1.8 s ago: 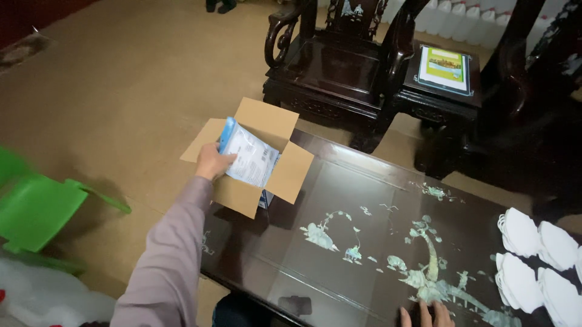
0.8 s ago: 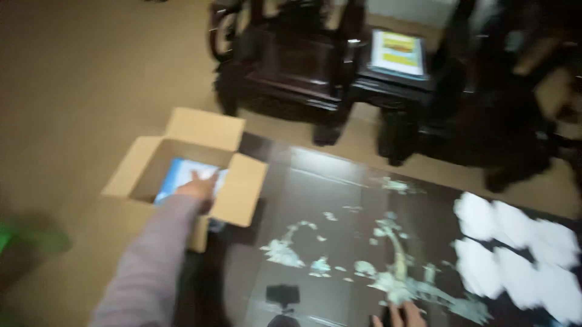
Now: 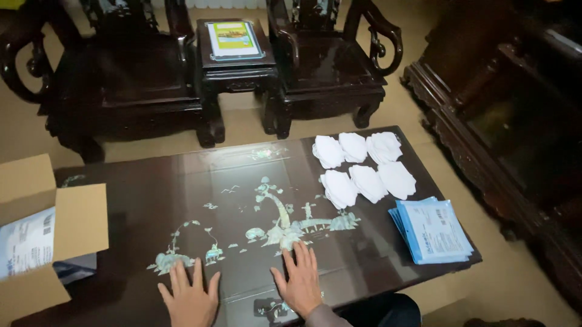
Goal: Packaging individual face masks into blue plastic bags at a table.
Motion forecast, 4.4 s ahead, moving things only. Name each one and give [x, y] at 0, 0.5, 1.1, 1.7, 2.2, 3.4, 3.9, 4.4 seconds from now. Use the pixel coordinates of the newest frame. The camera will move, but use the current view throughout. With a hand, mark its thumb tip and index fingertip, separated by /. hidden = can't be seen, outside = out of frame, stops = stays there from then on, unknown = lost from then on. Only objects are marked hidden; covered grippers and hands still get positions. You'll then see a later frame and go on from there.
open cardboard box: [36, 234] [36, 234] [36, 234] [36, 234] [36, 234] [14, 247] [10, 250] [4, 251]
stack of white face masks: [338, 189] [336, 188] [334, 189] [289, 228] [166, 285] [122, 303] stops
left hand: [217, 277]/[197, 262] [213, 273]/[196, 263] [213, 272]/[195, 262] [221, 278]/[200, 263] [162, 286]/[159, 285] [55, 274]/[58, 283] [74, 252]/[60, 256] [133, 302]/[106, 303]
right hand: [273, 269]/[283, 250] [339, 195]/[363, 202] [331, 191]/[353, 195] [289, 234]/[291, 226] [275, 268]/[286, 249] [287, 268]/[296, 250] stops

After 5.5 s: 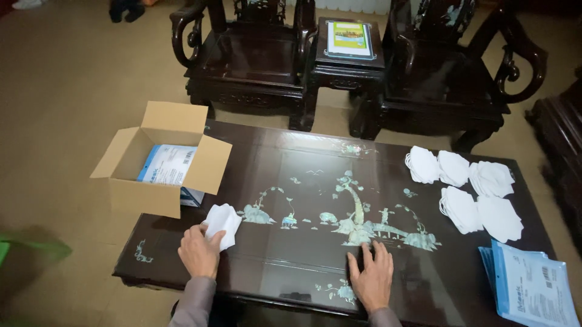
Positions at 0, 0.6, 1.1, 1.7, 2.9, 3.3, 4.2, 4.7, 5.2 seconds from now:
blue and white plastic mask bag: [533, 284] [533, 284] [533, 284] [533, 284] [538, 280] [407, 233] [357, 238] [360, 251] [343, 264]
white face mask: [222, 223] [319, 260] [326, 237] [320, 257] [314, 255] [315, 258] [321, 261] [325, 262] hidden
left hand: [223, 233]/[206, 231] [315, 254]/[314, 248] [321, 247]/[320, 246] [298, 235]/[315, 234] [317, 249]/[316, 247] [315, 250]/[315, 250] [322, 255]/[325, 255] [328, 251]/[332, 262] [334, 251]/[349, 257]
right hand: [350, 258]/[363, 245] [337, 260]/[329, 246] [329, 249]/[331, 251] [331, 254]/[335, 249] [528, 298]/[526, 300] [382, 264]/[383, 262] [345, 267]/[347, 263] [337, 269]/[340, 274] [326, 284]/[326, 279]

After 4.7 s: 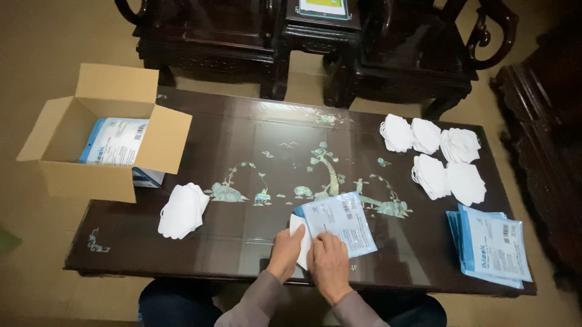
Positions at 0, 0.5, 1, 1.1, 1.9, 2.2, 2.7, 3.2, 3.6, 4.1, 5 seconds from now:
blue and white plastic mask bag: [336, 227] [317, 241] [319, 241] [318, 240] [323, 237] [326, 240] [396, 240] stops
white face mask: hidden hidden hidden hidden hidden hidden hidden [189, 205] [235, 220] [301, 215] [290, 233]
left hand: [304, 226]/[307, 237] [309, 226]/[325, 231] [314, 233]/[318, 231] [312, 234]/[310, 234] [311, 232]/[299, 243] [306, 233]/[293, 216] [268, 226]/[261, 212] [191, 215]/[168, 208] [228, 225]/[228, 224] [293, 223]/[289, 221] [268, 214]/[283, 213]
right hand: [313, 244]/[316, 248] [302, 260]/[302, 255] [348, 237]/[347, 228] [346, 236]/[346, 228] [317, 239]/[320, 219] [314, 240]/[318, 223] [384, 237]/[388, 225] [309, 244]/[312, 225] [317, 234]/[323, 213] [301, 226]/[301, 228] [301, 233]/[302, 232]

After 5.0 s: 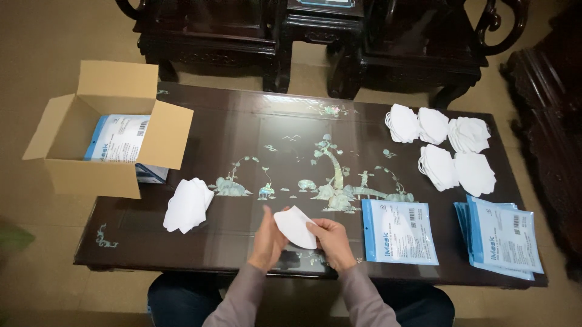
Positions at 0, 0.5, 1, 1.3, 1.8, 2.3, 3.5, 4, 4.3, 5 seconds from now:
blue and white plastic mask bag: [399, 232] [399, 232] [393, 229] [366, 229] [359, 230] [330, 234] [343, 229] [417, 232] stops
white face mask: [296, 226] [293, 226] [313, 236] [328, 239] [332, 230] hidden hidden hidden hidden hidden
left hand: [272, 208]/[288, 206] [295, 221]/[296, 221] [314, 229]/[316, 230] [329, 233]/[330, 234] [335, 223]/[348, 229] [325, 227]/[332, 224] [295, 224]/[290, 204] [281, 223]/[273, 202] [282, 222]/[273, 203] [195, 211]/[169, 203]
right hand: [306, 226]/[307, 225] [354, 224]/[362, 217] [367, 231]/[370, 235] [349, 237]/[351, 233] [341, 240]/[345, 244] [357, 232]/[366, 222] [336, 229]/[340, 212] [408, 232]/[414, 216] [333, 232]/[337, 210] [320, 231]/[324, 211]

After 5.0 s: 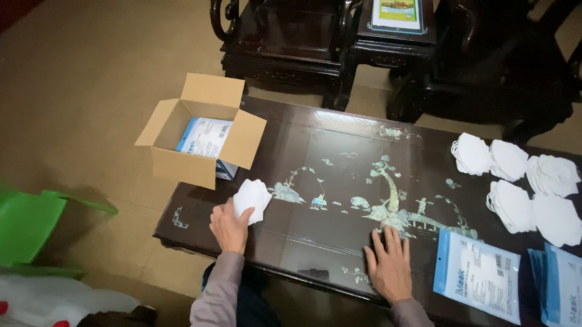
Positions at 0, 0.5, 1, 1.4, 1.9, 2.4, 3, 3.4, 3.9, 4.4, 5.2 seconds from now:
blue and white plastic mask bag: [477, 273] [477, 273] [477, 273] [477, 273] [477, 273] [477, 273] [478, 276] [433, 259] [413, 260] [382, 256] [376, 249]
white face mask: [252, 200] [302, 218] [354, 225] [356, 223] [350, 251] [345, 239] [347, 243] [380, 258] [386, 252] hidden hidden
left hand: [251, 211]/[231, 200] [296, 223]/[297, 218] [349, 231]/[345, 230] [347, 236]/[345, 234] [346, 244]/[348, 235] [340, 231]/[348, 234] [350, 238]/[351, 240] [381, 255]/[384, 255] [390, 259]/[395, 263] [378, 251]/[388, 250] [366, 242]/[356, 251]
right hand: [366, 251]/[373, 232] [377, 244]/[380, 228] [361, 238]/[360, 240] [359, 242]/[359, 240] [363, 242]/[360, 241] [359, 243]/[361, 242] [442, 267]/[461, 266] [408, 266]/[415, 260] [392, 268]/[398, 263] [393, 269]/[399, 259] [371, 250]/[378, 230]

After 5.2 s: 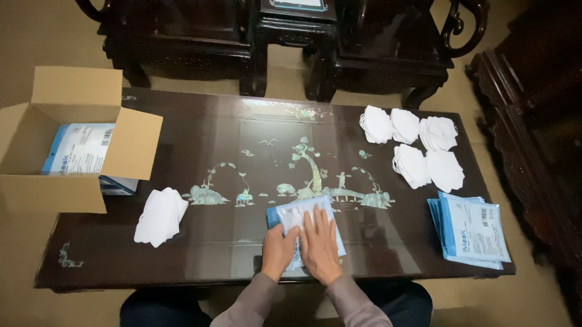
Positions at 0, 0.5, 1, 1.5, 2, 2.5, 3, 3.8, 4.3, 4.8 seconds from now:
blue and white plastic mask bag: [306, 233] [328, 231] [389, 233] stops
white face mask: hidden hidden hidden hidden [166, 210] [165, 207] [268, 222] [289, 211] [283, 233] [280, 229]
left hand: [296, 228]/[288, 240] [267, 228]/[258, 208] [260, 230]/[251, 209] [257, 229]/[248, 215] [171, 219]/[143, 215] [172, 219]/[158, 222] [253, 235]/[257, 230] [285, 229]/[283, 226] [260, 222]/[279, 217] [275, 226]/[279, 227]
right hand: [303, 233]/[306, 213] [320, 232]/[328, 213] [377, 231]/[388, 216] [303, 233]/[310, 214] [304, 232]/[311, 213] [303, 232]/[310, 215] [297, 235]/[305, 204] [294, 230]/[292, 228] [295, 229]/[295, 225] [348, 224]/[357, 214]

